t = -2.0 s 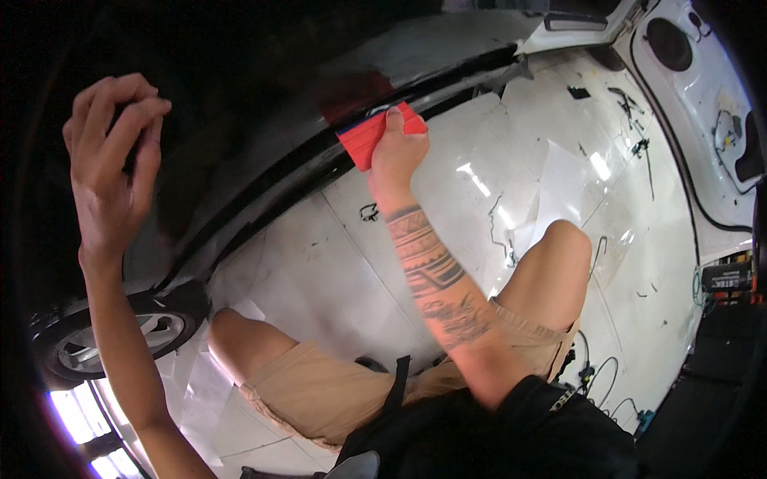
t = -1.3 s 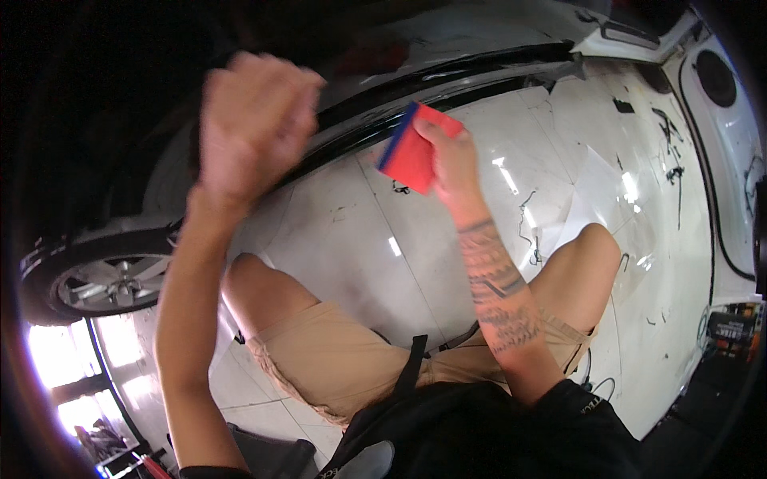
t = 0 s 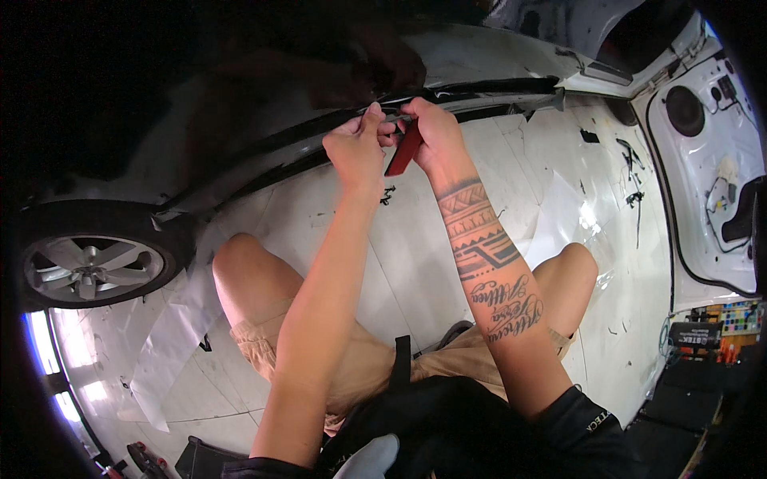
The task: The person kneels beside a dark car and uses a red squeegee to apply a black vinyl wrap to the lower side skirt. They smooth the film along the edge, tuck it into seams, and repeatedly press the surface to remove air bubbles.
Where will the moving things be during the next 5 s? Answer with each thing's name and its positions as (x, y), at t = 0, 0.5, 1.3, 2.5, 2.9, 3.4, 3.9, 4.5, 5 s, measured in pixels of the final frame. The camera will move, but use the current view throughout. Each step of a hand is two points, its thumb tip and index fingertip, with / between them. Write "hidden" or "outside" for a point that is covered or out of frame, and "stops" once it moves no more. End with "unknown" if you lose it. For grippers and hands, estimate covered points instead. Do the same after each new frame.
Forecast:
red squeegee with blue felt edge: (405, 147) (414, 155) (477, 123) (372, 133) (383, 137) (305, 164) (236, 194) (258, 186) (212, 209)
black vinyl wrap film: (386, 117) (388, 116) (307, 149) stops
left hand: (378, 106)/(386, 118) (374, 118)/(386, 127) (467, 119)/(468, 131) (358, 128)/(364, 137) (357, 135)/(365, 147) (290, 162)/(303, 176) (215, 203)/(227, 212) (243, 182)/(259, 192) (192, 216)/(204, 222)
right hand: (408, 102)/(404, 105) (415, 111)/(411, 111) (489, 107)/(482, 112) (389, 114)/(378, 133) (386, 120)/(376, 134) (322, 140)/(311, 159) (243, 171)/(240, 193) (273, 159)/(269, 172) (214, 190)/(214, 208)

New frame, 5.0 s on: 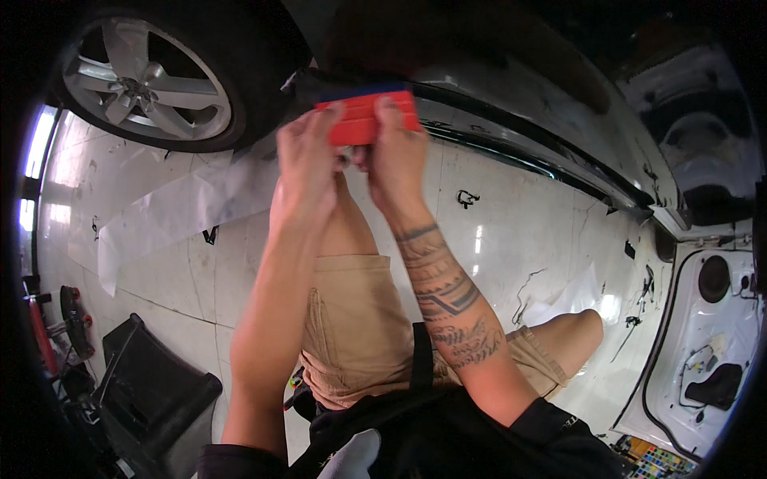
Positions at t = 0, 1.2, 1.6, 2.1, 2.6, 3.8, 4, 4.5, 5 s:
red squeegee with blue felt edge: (367, 115) (395, 145) (566, 197) (568, 210) (556, 187) (545, 189) (550, 212) (540, 182) (549, 150)
black vinyl wrap film: (485, 128) (485, 128) (485, 128) (485, 128) (485, 128) (526, 138) (528, 136) (507, 128) (501, 128)
left hand: (338, 104)/(343, 119) (364, 164)/(342, 192) (500, 186)/(500, 175) (541, 121)/(558, 128) (556, 108)/(570, 111) (549, 139)/(547, 146) (551, 141)/(547, 148) (542, 138)/(530, 144) (542, 139)/(539, 151)
right hand: (387, 100)/(368, 114) (397, 122)/(385, 131) (573, 188)/(569, 181) (575, 193)/(576, 175) (573, 146)/(563, 146) (563, 147)/(556, 148) (574, 185)/(560, 173) (561, 174)/(557, 173) (572, 145)/(563, 146)

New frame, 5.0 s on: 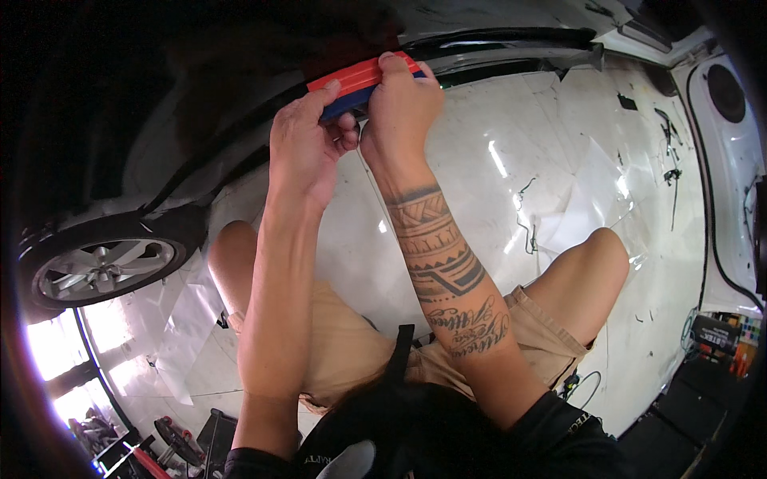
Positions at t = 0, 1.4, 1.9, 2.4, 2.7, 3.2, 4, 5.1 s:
red squeegee with blue felt edge: (362, 84) (473, 59) (528, 51) (543, 24) (576, 36) (602, 77) (570, 90) (475, 122)
black vinyl wrap film: (360, 98) (360, 98) (360, 98) (360, 98) (360, 98) (360, 98) (360, 98) (426, 96)
right hand: (389, 51)/(380, 62) (497, 39)/(485, 44) (545, 34)/(538, 40) (574, 19)/(557, 17) (594, 22)/(583, 22) (625, 70)/(611, 65) (599, 100)/(580, 74) (463, 86)/(463, 95)

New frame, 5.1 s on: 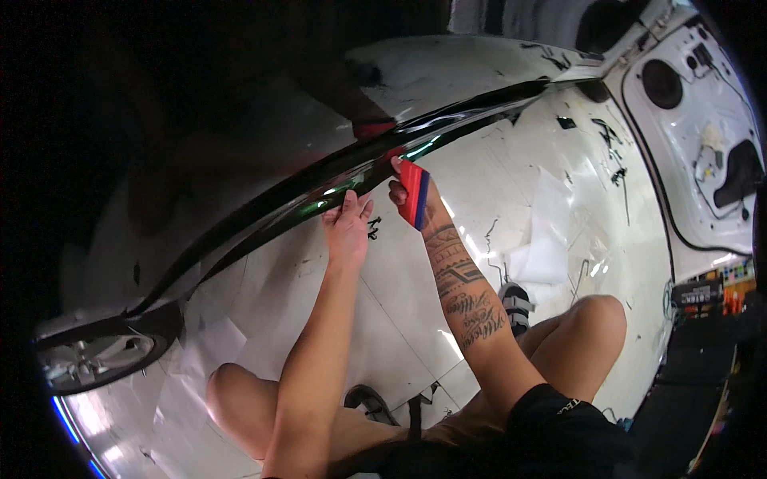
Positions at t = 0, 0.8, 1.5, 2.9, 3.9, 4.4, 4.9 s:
red squeegee with blue felt edge: (412, 193) (416, 218) (420, 220) (415, 202) (451, 201) (437, 203) (455, 207)
black vinyl wrap film: (360, 174) (345, 186) (358, 193) (355, 172) (394, 168) (394, 161) (384, 170)
left hand: (343, 191)/(346, 186) (314, 206)/(315, 192) (316, 221)/(326, 185) (309, 208)/(311, 155) (316, 213)/(316, 183) (321, 203)/(315, 177) (355, 192)/(355, 165)
right hand: (395, 158)/(397, 166) (399, 175)/(379, 176) (403, 176)/(386, 187) (410, 144)/(386, 145) (442, 144)/(412, 153) (446, 138)/(416, 143) (466, 148)/(423, 153)

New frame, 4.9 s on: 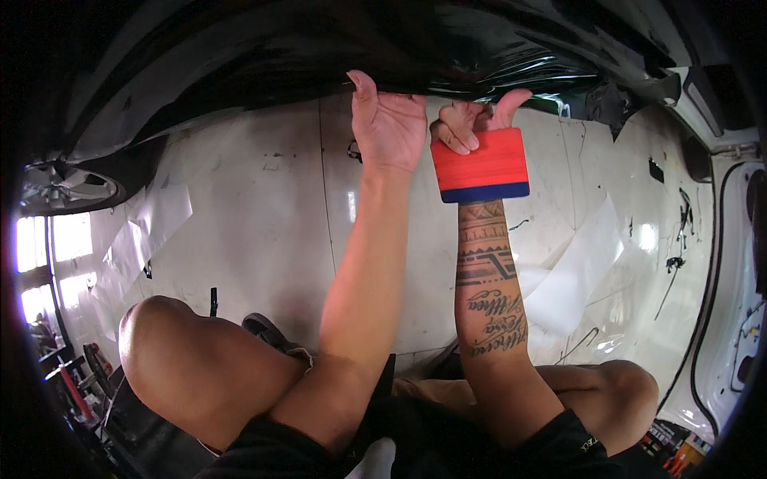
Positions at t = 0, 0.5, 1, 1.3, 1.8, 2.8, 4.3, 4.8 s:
red squeegee with blue felt edge: (481, 165) (520, 265) (632, 351) (614, 356) (527, 227) (479, 173) (581, 100) hidden
black vinyl wrap film: (401, 69) (396, 75) (371, 74) (365, 63) (355, 82) (357, 85) (358, 73) (350, 71)
left hand: (346, 79)/(367, 51) (401, 87)/(390, 96) (351, 92)/(376, 106) (344, 87)/(351, 90) (337, 112)/(340, 116) (327, 104)/(334, 107) (329, 82)/(364, 50) (332, 80)/(372, 69)
right hand: (534, 96)/(465, 66) (465, 217)/(499, 230) (605, 285)/(616, 287) (562, 311)/(585, 301) (466, 174)/(481, 192) (455, 98)/(428, 121) (571, 119)/(580, 79) (293, 24)/(271, 19)

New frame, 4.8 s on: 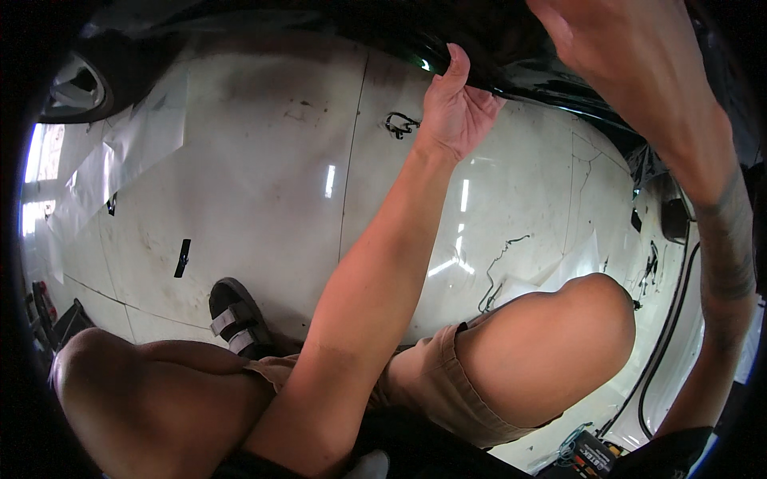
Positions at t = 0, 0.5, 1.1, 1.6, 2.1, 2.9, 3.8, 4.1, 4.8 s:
red squeegee with blue felt edge: hidden hidden (548, 3) (585, 34) (615, 64) (628, 158) (530, 220) (549, 208) (632, 142)
black vinyl wrap film: (461, 42) (464, 40) (464, 36) (466, 36) (467, 36) (485, 57) (495, 55) (502, 66) (518, 67)
left hand: (439, 42)/(484, 51) (443, 41)/(489, 41) (450, 41)/(490, 33) (450, 45)/(487, 44) (438, 43)/(487, 43) (482, 78)/(478, 75) (518, 76)/(519, 65) (510, 83)/(508, 83) (522, 94)/(529, 71)
right hand: outside outside (608, 42)/outside (630, 69)/(607, 34) (645, 96)/(632, 65) (641, 169)/(645, 155) (550, 223)/(551, 221) (572, 214)/(575, 210) (644, 151)/(649, 153)

